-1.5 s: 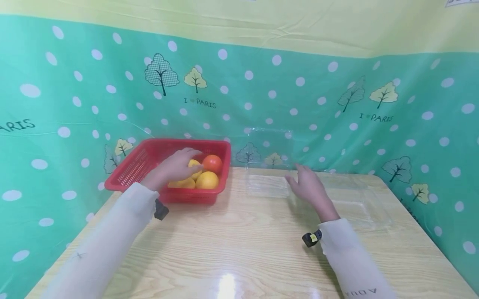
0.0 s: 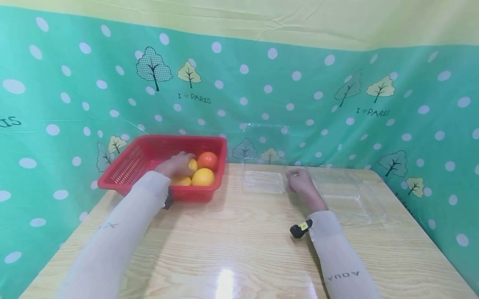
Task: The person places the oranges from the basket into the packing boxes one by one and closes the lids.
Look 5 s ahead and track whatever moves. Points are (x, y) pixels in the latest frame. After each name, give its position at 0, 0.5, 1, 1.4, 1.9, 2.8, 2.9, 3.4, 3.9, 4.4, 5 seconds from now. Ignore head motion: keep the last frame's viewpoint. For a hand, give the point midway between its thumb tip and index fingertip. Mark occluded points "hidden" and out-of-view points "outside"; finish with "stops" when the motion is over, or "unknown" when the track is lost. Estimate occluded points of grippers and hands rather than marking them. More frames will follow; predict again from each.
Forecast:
orange: (191, 166) (189, 167) (190, 165) (188, 160) (194, 149) (228, 148) (235, 150) (251, 157) (260, 167) (260, 170) (262, 171)
left hand: (194, 170) (191, 171) (191, 169) (189, 162) (196, 147) (231, 149) (237, 151) (255, 158) (263, 168) stops

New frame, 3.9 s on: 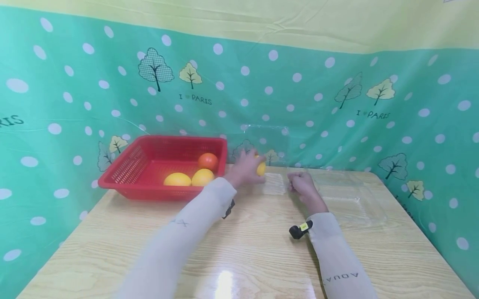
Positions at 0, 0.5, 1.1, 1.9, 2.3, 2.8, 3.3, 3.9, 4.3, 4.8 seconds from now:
left hand: (263, 169) (262, 171) (263, 171) (235, 161) (212, 163) (207, 179) (207, 172) (207, 175) (206, 183) (204, 175)

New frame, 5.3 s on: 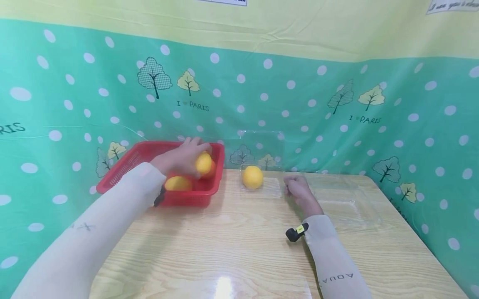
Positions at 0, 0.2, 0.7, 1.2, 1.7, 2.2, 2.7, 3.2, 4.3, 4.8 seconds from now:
orange: (203, 164) (206, 159) (230, 162) (253, 163) (269, 169) (275, 173) (277, 178) (277, 180) (273, 178) (273, 178)
left hand: (203, 168) (207, 162) (228, 165) (253, 167) (268, 172) (274, 175) (277, 178) (278, 181) (254, 149) (241, 149)

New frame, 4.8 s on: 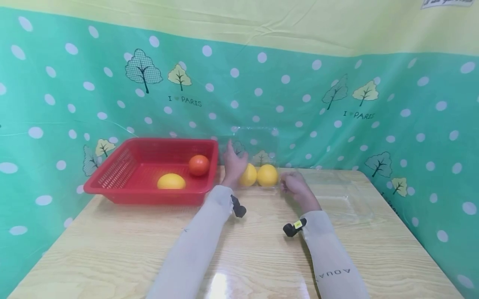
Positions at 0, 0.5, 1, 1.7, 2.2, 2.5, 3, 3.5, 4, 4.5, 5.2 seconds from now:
left hand: (235, 146) (236, 142) (235, 136) (240, 150) (239, 168) (239, 175) (238, 187) stops
right hand: (279, 178) (279, 178) (279, 178) (279, 178) (282, 173) (280, 174) (276, 187) stops

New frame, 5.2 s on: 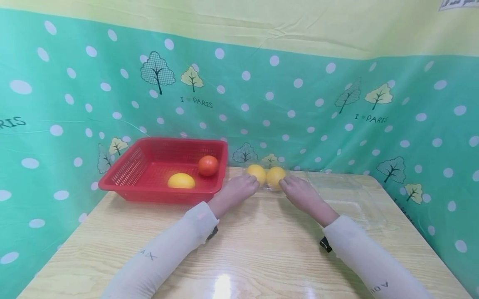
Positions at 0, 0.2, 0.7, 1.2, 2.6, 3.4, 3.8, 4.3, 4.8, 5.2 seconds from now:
left hand: (250, 189) (251, 190) (255, 184) (253, 177) (251, 174) stops
right hand: (284, 188) (283, 192) (277, 183) (275, 178) (296, 168) (349, 181) (360, 181) (361, 184) (361, 188) (357, 191)

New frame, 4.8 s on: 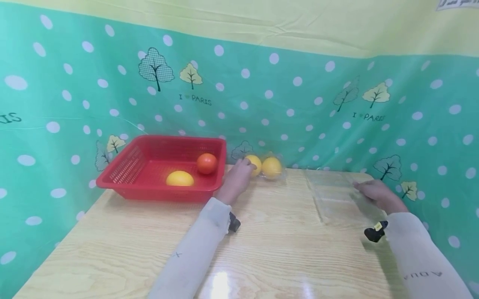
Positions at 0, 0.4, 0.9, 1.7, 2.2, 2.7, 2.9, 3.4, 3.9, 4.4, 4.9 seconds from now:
clear plastic clamshell box: (342, 198) (340, 197) (341, 195) (341, 193) (341, 191) (327, 182) (316, 180) (291, 178) (273, 181) (264, 185) (263, 185)
left hand: (249, 172) (250, 172) (249, 172) (249, 172) (249, 172) (249, 172) (249, 172) (247, 166) (222, 160) (196, 172) (190, 178)
right hand: (358, 186) (354, 189) (357, 194) (356, 192) (353, 188) (338, 178) (329, 177) (306, 175) (289, 176) (284, 177) (281, 179)

